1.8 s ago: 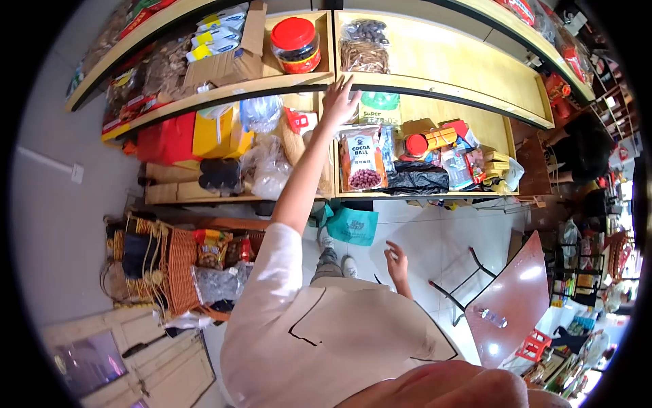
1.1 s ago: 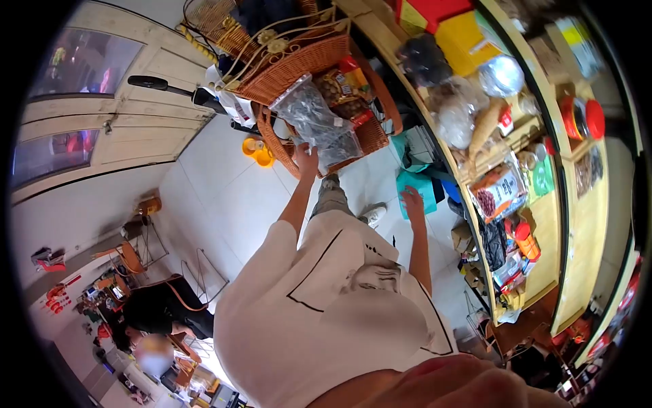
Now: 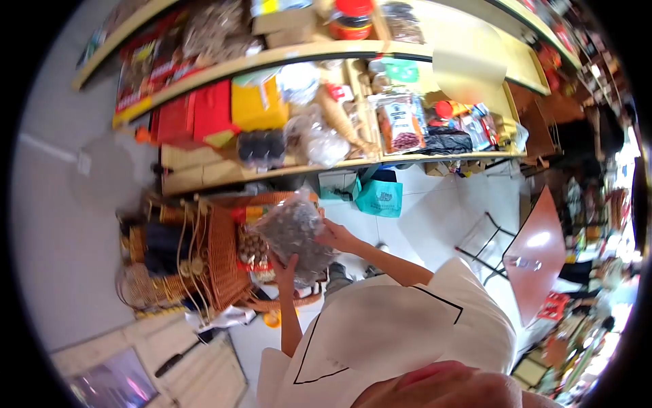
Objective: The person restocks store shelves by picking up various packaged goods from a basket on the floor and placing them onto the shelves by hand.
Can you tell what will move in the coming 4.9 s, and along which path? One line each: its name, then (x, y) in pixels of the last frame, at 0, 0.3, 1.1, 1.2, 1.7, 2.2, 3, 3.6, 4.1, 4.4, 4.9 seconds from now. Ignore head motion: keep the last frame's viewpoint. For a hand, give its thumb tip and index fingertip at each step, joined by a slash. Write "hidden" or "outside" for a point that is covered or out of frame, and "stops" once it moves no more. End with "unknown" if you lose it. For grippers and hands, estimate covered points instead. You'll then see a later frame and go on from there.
large clear bag of dark dried goods: (294, 232) (412, 211) (448, 163) (451, 123) (402, 16) (406, 22) stops
clear zip bag of dark dried goods: (305, 262) (305, 262) (305, 262) (305, 262) (305, 262) (305, 262) (293, 262) (360, 270) (474, 272) (480, 227) (490, 137)
left hand: (297, 255)/(278, 244) (412, 228)/(399, 209) (448, 172)/(439, 154) (453, 133)/(440, 107) (402, 41)/(397, 25) (331, 270)/(329, 272) (293, 274)/(273, 273) (375, 294)/(369, 278) (468, 291)/(465, 276) (475, 258)/(470, 234) (484, 158)/(472, 140)
right hand: (318, 240)/(320, 224) (430, 225)/(434, 211) (465, 168)/(465, 159) (469, 128)/(471, 119) (422, 43)/(428, 31) (426, 217)/(424, 216) (308, 255)/(313, 257) (378, 253)/(359, 258) (483, 267)/(467, 257) (492, 224)/(481, 217) (504, 135)/(498, 131)

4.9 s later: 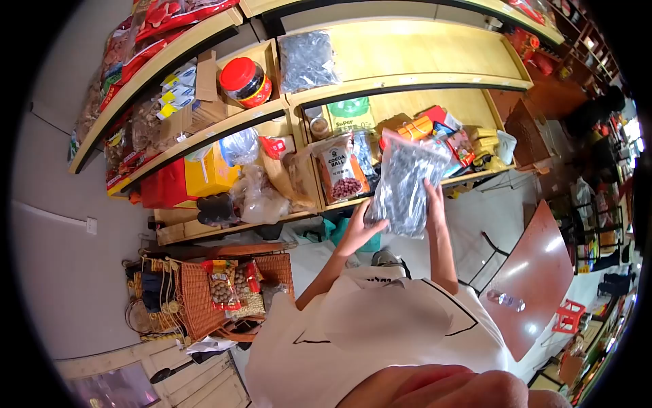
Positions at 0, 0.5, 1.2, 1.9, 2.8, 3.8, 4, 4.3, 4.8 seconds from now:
clear zip bag of dark dried goods: (406, 187) (361, 51) stops
small clear bag of brown dried goods: (273, 296) (273, 296) (273, 296) (273, 301) (346, 267) (461, 168) (445, 116) (416, 48) (405, 45)
left hand: (386, 222)/(375, 198) (359, 72)/(346, 57) (354, 235)/(342, 233) (279, 312)/(281, 317) (317, 278)/(321, 268) (458, 182)/(446, 168) (439, 134)/(424, 117) (414, 59)/(400, 45) (404, 57)/(397, 45)
right hand: (426, 181)/(428, 172) (370, 37)/(378, 35) (339, 167)/(331, 157) (277, 293)/(279, 279) (366, 275)/(367, 268) (467, 186)/(465, 178) (454, 131)/(450, 123) (426, 61)/(430, 51) (411, 59)/(413, 51)

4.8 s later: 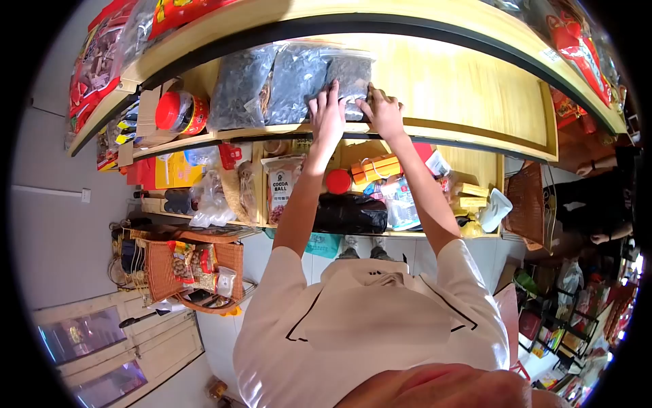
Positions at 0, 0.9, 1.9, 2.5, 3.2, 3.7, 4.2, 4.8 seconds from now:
small clear bag of brown dried goods: (348, 84) (276, 95) (279, 86) stops
clear bag of white grains: (226, 282) (226, 282) (226, 282) (226, 282) (225, 281) (225, 289) (222, 335) (299, 368)
left hand: (344, 101)/(336, 82) (292, 109)/(290, 92) (312, 348)/(312, 349) (285, 346)/(287, 344) (216, 292)/(210, 294) (221, 297)/(223, 299) (212, 339)/(218, 329) (291, 377)/(293, 366)
right hand: (358, 103)/(371, 87) (314, 110)/(314, 83) (273, 296)/(271, 290) (249, 291)/(254, 287) (225, 278)/(229, 266) (218, 290)/(222, 287) (217, 333)/(222, 324) (308, 380)/(309, 368)

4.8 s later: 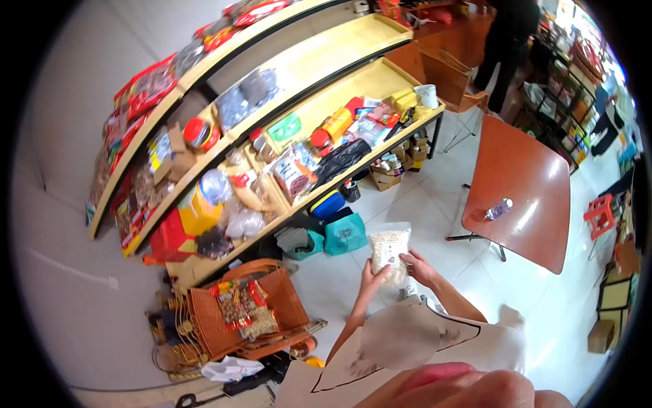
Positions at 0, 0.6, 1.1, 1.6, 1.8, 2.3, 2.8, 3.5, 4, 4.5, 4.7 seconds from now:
clear bag of white grains: (388, 254) (409, 201) (366, 149) (310, 70) (286, 71) (286, 75) stops
left hand: (388, 266)/(381, 258) (410, 217)/(405, 211) (362, 165)/(355, 163) (308, 75)/(293, 70) (288, 72)/(279, 69) (289, 80)/(286, 76) (356, 229)/(353, 237) (341, 306)/(341, 306) (272, 307)/(270, 308) (215, 302)/(209, 309) (222, 305)/(216, 308)
right hand: (405, 252)/(398, 250) (423, 192)/(417, 191) (366, 142)/(365, 140) (314, 68)/(313, 62) (291, 68)/(290, 63) (294, 76)/(291, 73) (321, 179)/(315, 178) (319, 235)/(326, 233) (292, 248)/(296, 249) (233, 285)/(235, 285) (225, 296)/(226, 294)

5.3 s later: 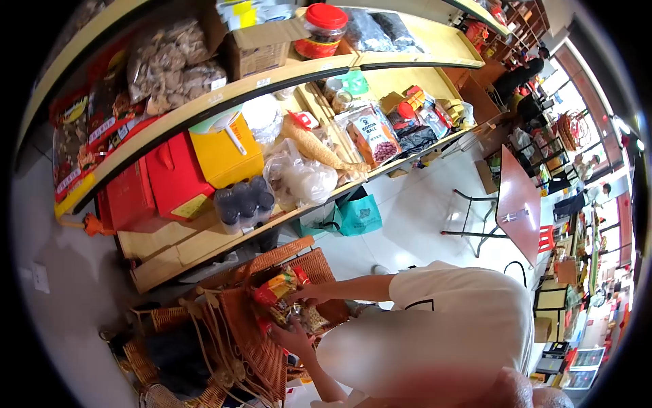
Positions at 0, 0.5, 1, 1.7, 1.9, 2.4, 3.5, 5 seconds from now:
red and yellow bag of dried longan: (280, 301) (414, 246) (493, 206) (482, 154) (484, 130) (466, 70) (424, 35) (422, 35)
left hand: (293, 319)/(271, 321) (444, 260)/(432, 237) (513, 211)/(507, 191) (491, 157)/(477, 147) (492, 134)/(480, 123) (477, 80)/(467, 67) (444, 46)/(434, 36) (383, 302)/(381, 299)
right hand: (300, 309)/(289, 302) (429, 238)/(412, 243) (508, 201)/(493, 202) (499, 147)/(490, 142) (501, 124)/(493, 117) (484, 66)/(475, 63) (432, 37)/(428, 32) (354, 253)/(352, 247)

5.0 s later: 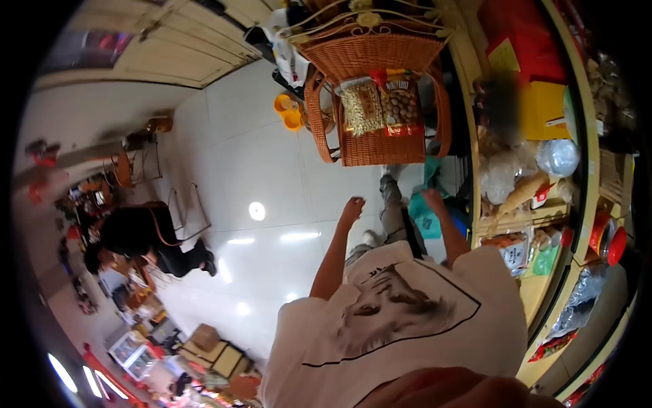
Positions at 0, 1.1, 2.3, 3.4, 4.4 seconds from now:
red and yellow bag of dried longan: (399, 103) (389, 191) (426, 364) (540, 362) hidden
left hand: (362, 198)/(363, 198) (377, 192)/(381, 194) (422, 376)/(438, 368) (530, 374)/(537, 365) (362, 332)/(363, 323)
right hand: (420, 190)/(424, 191) (376, 219)/(399, 216) (414, 376)/(422, 375) (532, 375)/(535, 371) (382, 347)/(379, 340)

